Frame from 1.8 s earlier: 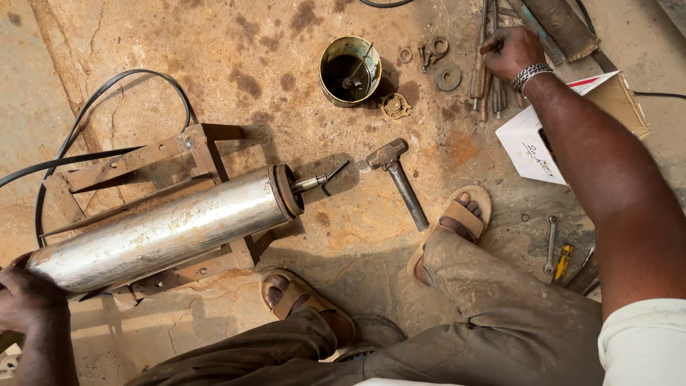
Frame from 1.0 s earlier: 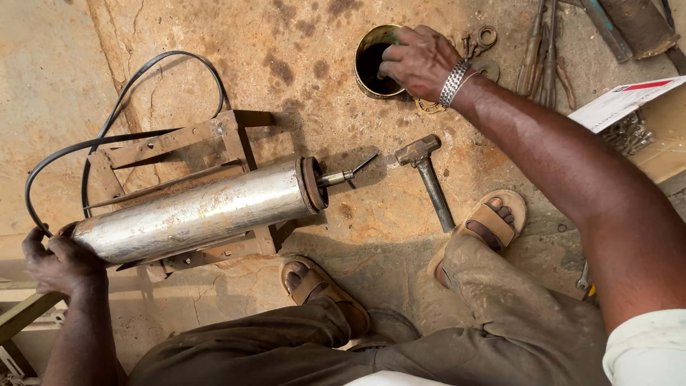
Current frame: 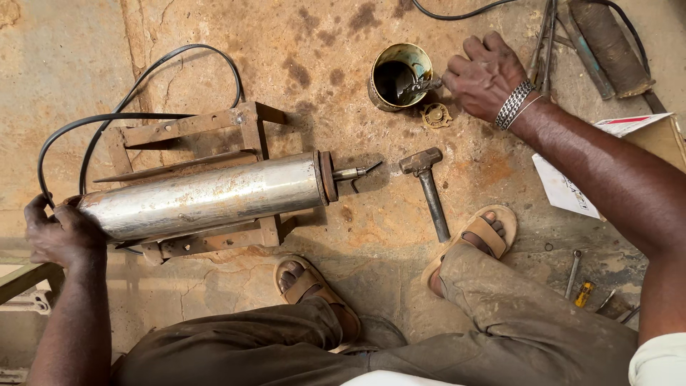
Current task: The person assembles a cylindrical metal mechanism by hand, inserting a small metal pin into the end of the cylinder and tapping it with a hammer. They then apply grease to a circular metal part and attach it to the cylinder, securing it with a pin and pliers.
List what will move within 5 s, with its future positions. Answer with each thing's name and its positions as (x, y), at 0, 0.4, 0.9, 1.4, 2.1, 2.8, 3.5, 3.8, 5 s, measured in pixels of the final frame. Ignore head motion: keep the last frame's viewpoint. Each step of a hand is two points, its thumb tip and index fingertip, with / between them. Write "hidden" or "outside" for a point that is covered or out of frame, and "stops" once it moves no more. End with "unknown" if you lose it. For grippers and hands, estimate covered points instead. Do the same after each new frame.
grease swab on wire handle: (420, 85) (401, 102) (404, 112) (389, 110) (374, 159) (373, 147) (366, 150) (372, 145) (509, 17)
round metal disc with center hole: (488, 97) (488, 97) (488, 97) (488, 97) (488, 97) (488, 97) (488, 97) (488, 97) (485, 147)
left hand: (63, 213)/(45, 195) (62, 211)/(46, 195) (61, 204)/(46, 199) (171, 182)/(147, 143) (370, 316)/(374, 273) (374, 324)/(371, 286) (375, 319)/(372, 284) (386, 300)/(388, 261) (492, 132)/(494, 138)
right hand: (471, 83)/(473, 78) (433, 91)/(422, 95) (429, 118)/(434, 111) (416, 113)/(415, 110) (410, 155)/(410, 146) (402, 154)/(406, 146) (396, 151)/(398, 145) (409, 147)/(410, 138) (542, 61)/(548, 54)

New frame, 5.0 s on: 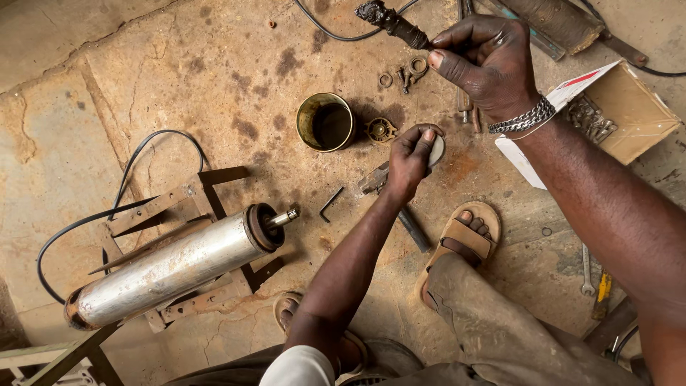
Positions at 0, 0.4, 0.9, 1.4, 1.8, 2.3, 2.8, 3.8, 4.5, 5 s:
grease swab on wire handle: (397, 26) (351, 72) (352, 115) (297, 187) (311, 201) (316, 147) (305, 172) (318, 230) (338, 245) (357, 192)
round metal disc with center hole: (431, 149) (374, 223) (311, 280) (308, 230) (299, 245) (324, 224) (317, 252) (259, 265) (286, 278) (276, 279)
left hand: (436, 132)/(443, 136) (384, 221)/(380, 190) (293, 266)/(311, 218) (280, 289)/(266, 217) (289, 318)/(266, 220) (330, 283)/(265, 212) (352, 277)/(300, 236) (314, 283)/(272, 218) (330, 280)/(298, 231) (323, 278)/(294, 236)
right hand: (435, 59)/(440, 50) (392, 91)/(398, 84) (389, 128)/(393, 119) (332, 232)/(329, 207) (337, 258)/(322, 206) (353, 222)/(342, 186) (385, 229)/(343, 207) (359, 215)/(355, 203) (369, 212)/(369, 205) (377, 171)/(378, 172)

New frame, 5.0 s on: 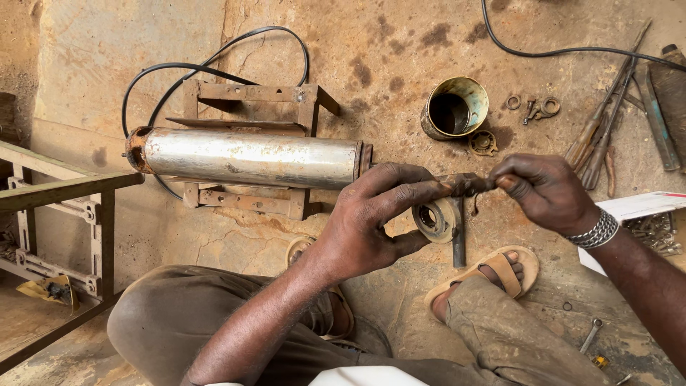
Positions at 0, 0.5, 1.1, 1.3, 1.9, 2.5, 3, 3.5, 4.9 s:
steel cylinder motor with shaft: (249, 157) (249, 157) (249, 157) (249, 157) (249, 157) (276, 134) (278, 142) (281, 143) (286, 141)
grease swab on wire handle: (467, 184) (462, 109) stops
round metal disc with center hole: (434, 218) (433, 214) (419, 193) (432, 198) (472, 209) (442, 194) (421, 170) (422, 167) (424, 163)
left hand: (425, 241)/(443, 190) (422, 238)/(437, 182) (423, 216)/(414, 160) (436, 222)/(416, 164) (231, 209)/(203, 147) (182, 120)/(147, 129) (170, 112)/(153, 126) (174, 115)/(161, 125) (175, 115)/(161, 119)
right hand: (496, 177)/(490, 178) (498, 119)/(501, 117) (452, 202)/(427, 162) (462, 221)/(426, 166) (523, 213)/(468, 162) (478, 193)/(461, 154) (426, 173)/(434, 132) (427, 174)/(436, 134) (423, 170)/(436, 135)

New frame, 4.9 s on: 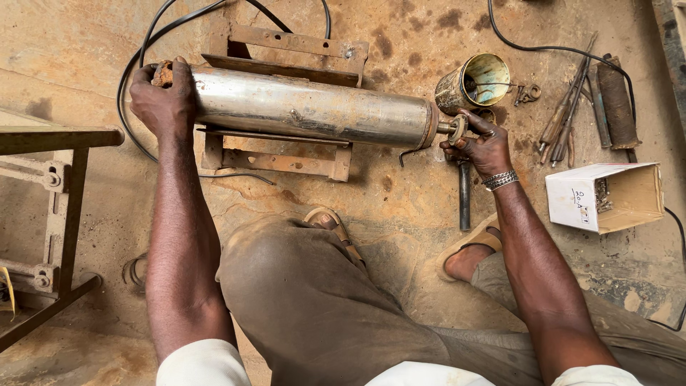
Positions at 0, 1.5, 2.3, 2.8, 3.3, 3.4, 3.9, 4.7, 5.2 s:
steel cylinder motor with shaft: (300, 106) (286, 105) (233, 124) (240, 109) (248, 93) (264, 98) (287, 95) (283, 103) (284, 101)
rusty metal bar with flared end: hidden hidden hidden (569, 345) (567, 340) (579, 326) outside (467, 144) (459, 136)
left hand: (180, 59)/(153, 64) (174, 53)/(141, 60) (140, 66)/(122, 66) unknown
right hand: (452, 137)/(458, 107) (476, 135)/(484, 120) (502, 166)/(508, 150) (616, 286)/(624, 281) (507, 325)/(517, 333) (518, 314)/(525, 320) (601, 202)/(619, 186) (415, 170)/(454, 154) (428, 172)/(461, 152)

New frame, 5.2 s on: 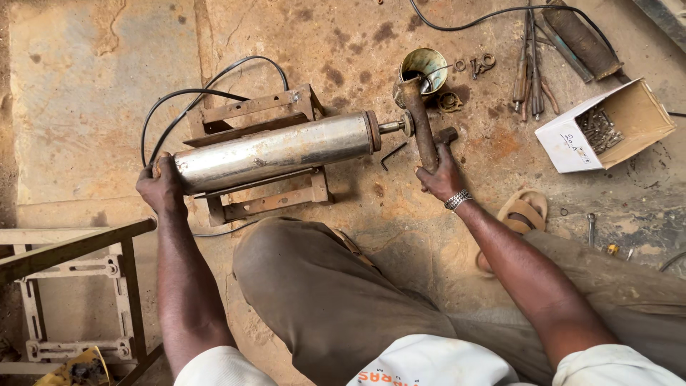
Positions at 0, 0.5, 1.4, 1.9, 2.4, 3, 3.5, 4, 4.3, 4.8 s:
steel cylinder motor with shaft: (272, 152) (265, 165) (233, 203) (238, 197) (237, 199) (242, 195) (258, 183) (265, 174) stops
rusty metal bar with flared end: (420, 127) (420, 139) (401, 154) (403, 152) (433, 138) (430, 136) (412, 145) (453, 124) (444, 130) (456, 135)
left hand: (165, 152)/(157, 159) (148, 166)/(151, 169) (109, 194)/(123, 189) (117, 191)/(134, 186) (112, 190)/(128, 188) (119, 188)/(133, 188) (136, 184)/(149, 184) (152, 177)/(155, 182) stops
right hand: (413, 167)/(439, 138) (418, 182)/(418, 161) (411, 196)/(402, 190) (411, 193)/(403, 184) (414, 189)/(405, 180) (413, 188)/(410, 178) (410, 186)/(422, 161) (422, 181)/(437, 158) (419, 181)/(435, 158) (440, 176)/(459, 159)

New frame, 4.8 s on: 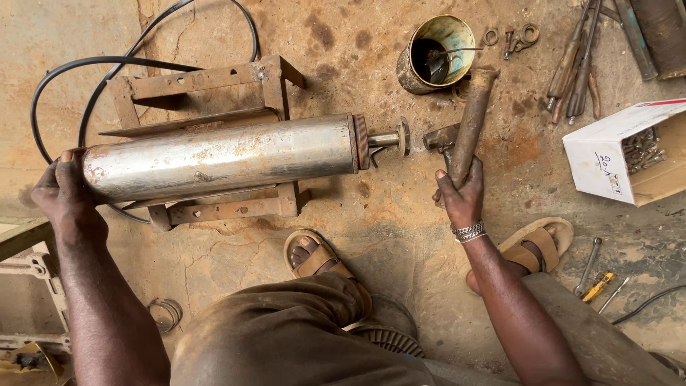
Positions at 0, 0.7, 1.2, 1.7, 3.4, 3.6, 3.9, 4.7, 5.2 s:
steel cylinder motor with shaft: (221, 159) (194, 174) (180, 178) (165, 183) (236, 156) stops
rusty metal bar with flared end: (469, 129) (404, 157) (406, 158) (418, 147) (517, 127) stops
small metal retaining ring: hidden hidden hidden hidden (556, 237) (545, 242) (537, 222) (467, 190) (423, 181)
pliers with reddish-brown handles: (582, 94) (582, 94) (582, 94) (582, 94) (582, 94) (582, 94) (582, 94) (555, 97) (543, 98)
left hand: (68, 158)/(79, 157) (36, 170)/(60, 161) (20, 165)/(46, 161) (6, 170)/(32, 162) (248, 103)/(245, 80) (387, 206)/(405, 195) (510, 224)/(504, 201) (461, 190)/(460, 186) (423, 185)/(421, 177)
right hand: (440, 173)/(466, 153) (394, 217)/(420, 175) (396, 221)/(427, 179) (393, 210)/(418, 170) (552, 241)/(563, 231) (545, 236)/(554, 233) (535, 226)/(540, 220) (548, 106)/(552, 96) (553, 82)/(550, 80)

